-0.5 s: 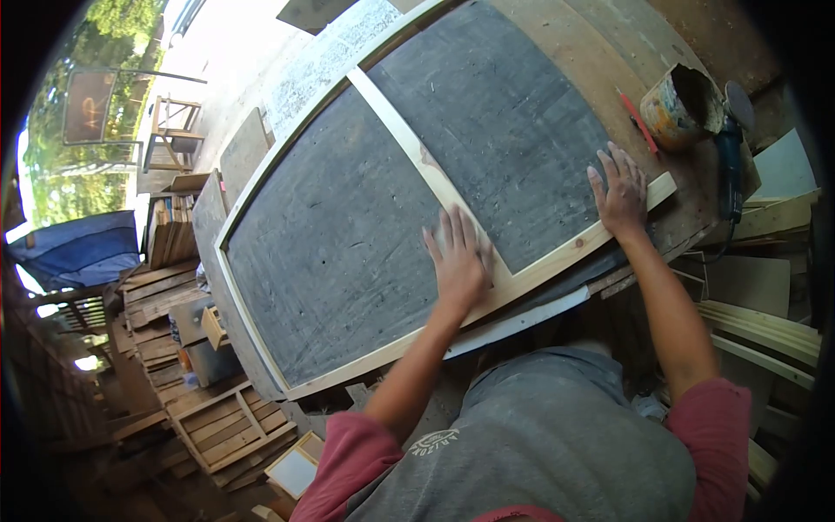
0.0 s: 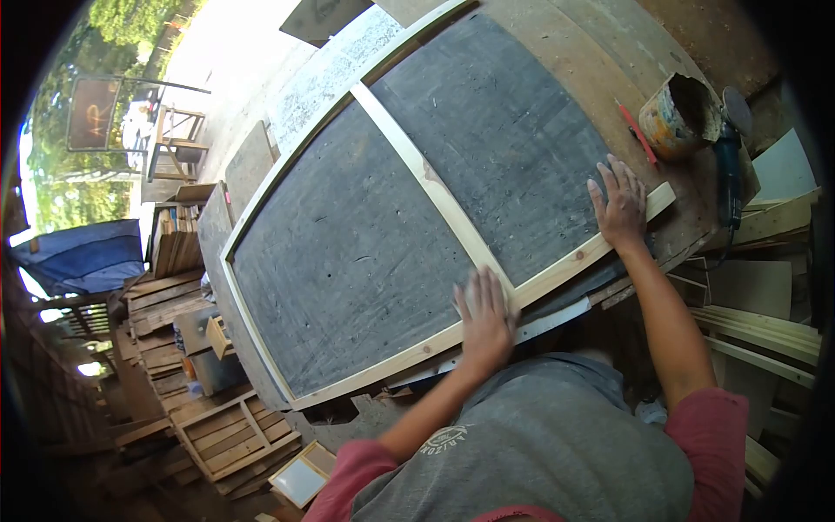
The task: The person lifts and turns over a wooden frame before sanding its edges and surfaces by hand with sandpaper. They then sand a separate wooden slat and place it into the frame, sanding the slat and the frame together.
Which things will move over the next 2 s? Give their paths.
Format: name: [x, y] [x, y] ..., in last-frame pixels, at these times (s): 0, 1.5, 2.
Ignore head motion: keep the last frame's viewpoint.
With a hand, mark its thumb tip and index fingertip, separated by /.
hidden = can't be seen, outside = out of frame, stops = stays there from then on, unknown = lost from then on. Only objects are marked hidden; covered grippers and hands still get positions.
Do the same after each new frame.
small piece of sandpaper: [484, 295] [419, 183] [385, 141]
left hand: [512, 303]/[490, 271] [448, 193]/[425, 165] [411, 149]/[395, 125]

